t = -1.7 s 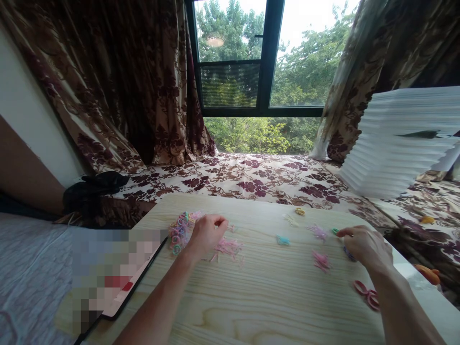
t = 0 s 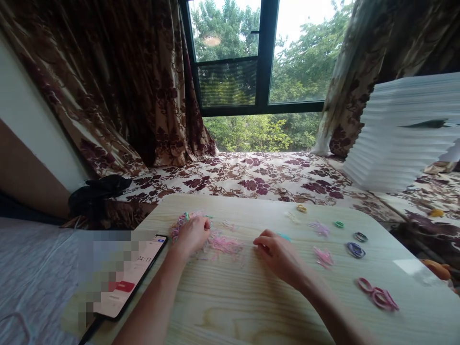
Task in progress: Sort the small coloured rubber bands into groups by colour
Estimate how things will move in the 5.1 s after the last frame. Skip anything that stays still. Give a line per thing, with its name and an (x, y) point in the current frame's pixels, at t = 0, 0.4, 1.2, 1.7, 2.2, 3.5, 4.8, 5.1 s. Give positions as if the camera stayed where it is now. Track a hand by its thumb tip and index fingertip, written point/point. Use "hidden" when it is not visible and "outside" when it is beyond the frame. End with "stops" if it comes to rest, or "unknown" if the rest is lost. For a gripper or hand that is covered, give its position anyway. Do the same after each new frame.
grey-teal hair tie: hidden hidden (209, 220) (248, 237) (252, 238) (290, 238) (291, 236) (293, 234)
left hand: (205, 230)/(208, 231) (204, 227)/(206, 229) (208, 222)/(210, 223) (245, 233)/(249, 231) (253, 240)/(256, 246) (226, 223)/(229, 225) (232, 232)/(234, 233) (231, 230)/(234, 233)
right hand: (261, 245)/(253, 247) (258, 247)/(247, 249) (257, 244)/(249, 248) (250, 241)/(248, 240) (255, 237)/(253, 241) (288, 228)/(284, 234) (294, 235)/(291, 239) (296, 231)/(294, 236)

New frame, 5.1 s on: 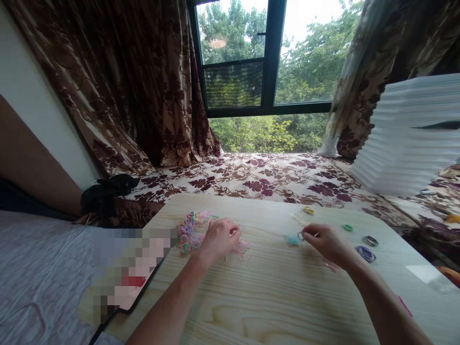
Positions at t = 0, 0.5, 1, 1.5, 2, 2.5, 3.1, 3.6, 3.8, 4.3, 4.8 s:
grey-teal hair tie: (300, 236) (292, 226) stops
thin yellow rubber band: hidden hidden hidden hidden hidden (256, 240) (269, 232) (296, 229) (298, 225) hidden hidden
left hand: (238, 230)/(240, 233) (238, 229)/(240, 233) (231, 230)/(235, 234) (241, 227)/(241, 225) (240, 230)/(242, 233) (256, 240)/(257, 242) (255, 238)/(258, 241) (253, 238)/(256, 240) (253, 237)/(256, 238) stops
right hand: (304, 233)/(301, 238) (296, 223)/(294, 228) (274, 237)/(270, 242) (266, 246)/(261, 249) (264, 243)/(259, 244) (260, 239)/(257, 241) (271, 230)/(268, 234) (300, 232)/(296, 239) (300, 229)/(296, 235) (262, 238)/(259, 239) (263, 237)/(263, 245)

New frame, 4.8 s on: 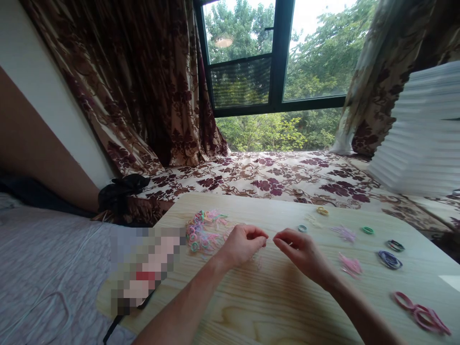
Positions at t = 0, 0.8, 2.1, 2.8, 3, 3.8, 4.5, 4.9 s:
thin pink rubber band: (270, 238) (272, 243) (355, 261) hidden hidden hidden hidden hidden
left hand: (266, 240)/(269, 238) (270, 245)/(273, 246) (263, 237)/(265, 235) (261, 233)/(264, 233) (262, 233)/(265, 233) (257, 230)/(260, 230) (264, 243)/(266, 245) (264, 242)/(268, 244)
right hand: (274, 238)/(274, 246) (275, 240)/(274, 248) (357, 256)/(363, 268) (281, 234)/(277, 238) (269, 242)/(264, 243) (269, 241)/(271, 252) (270, 245)/(268, 251) (275, 243)/(267, 241)

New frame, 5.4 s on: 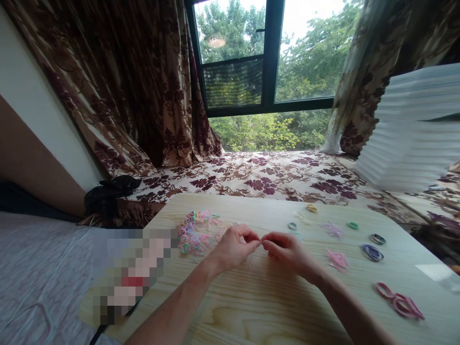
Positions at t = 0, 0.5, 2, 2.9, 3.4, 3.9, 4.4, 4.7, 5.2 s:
thin lilac rubber band: (261, 241) (311, 219) hidden hidden hidden hidden hidden hidden hidden
thin pink rubber band: hidden hidden hidden hidden (250, 259) (255, 250) (255, 243) (265, 250) (261, 244)
left hand: (259, 241)/(262, 243) (255, 236)/(257, 235) (243, 231)/(245, 232) (253, 262)/(250, 260) (246, 256)/(248, 260) (252, 248)/(256, 251) (251, 237)/(253, 247) (262, 248)/(258, 255) (255, 245)/(256, 254)
right hand: (262, 241)/(260, 246) (311, 218)/(309, 219) (272, 240)/(267, 245) (268, 244)/(264, 248) (268, 244)/(263, 247) (261, 247)/(257, 249) (263, 243)/(262, 254) (265, 246)/(265, 257) (265, 249)/(260, 248)

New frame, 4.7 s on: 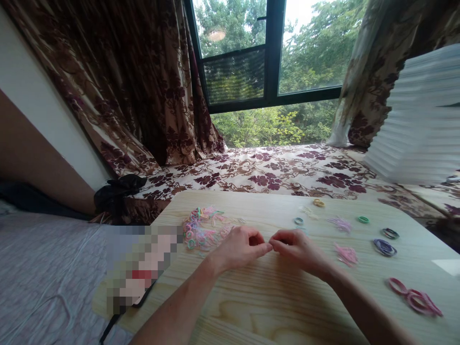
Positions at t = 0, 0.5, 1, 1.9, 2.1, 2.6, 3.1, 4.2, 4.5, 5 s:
thin pink rubber band: (271, 245) (266, 240) (282, 237) (347, 248) (348, 249) hidden hidden hidden hidden hidden
left hand: (267, 243)/(263, 250) (260, 241)/(261, 250) (256, 235)/(258, 243) (252, 230)/(254, 239) (252, 230)/(253, 239) (251, 229)/(251, 238) (244, 230)/(248, 234) (249, 244)/(250, 247) (248, 240)/(249, 246) (257, 239)/(260, 239)
right hand: (271, 241)/(271, 252) (271, 244)/(265, 243) (283, 236)/(281, 242) (347, 242)/(353, 255) (348, 243)/(356, 257) (352, 235)/(357, 247) (327, 226)/(328, 236) (272, 242)/(275, 255) (273, 242)/(276, 255) (267, 237)/(262, 238)

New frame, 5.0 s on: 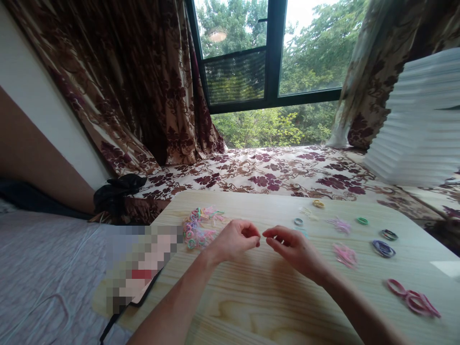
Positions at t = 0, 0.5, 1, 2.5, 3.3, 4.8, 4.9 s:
thin yellow rubber band: (261, 238) (264, 237) (309, 210) hidden hidden hidden hidden
thin lilac rubber band: hidden hidden hidden (251, 240) (257, 240) (298, 222) (318, 218)
left hand: (257, 240)/(260, 240) (261, 240)/(260, 235) (251, 228)/(253, 224) (246, 236)/(250, 237) (257, 239)/(256, 241) stops
right hand: (267, 237)/(262, 238) (267, 237)/(266, 244) (313, 211)/(308, 212) (269, 242)/(267, 250) (269, 241)/(265, 245) (300, 221)/(298, 226) (319, 218)/(317, 223)

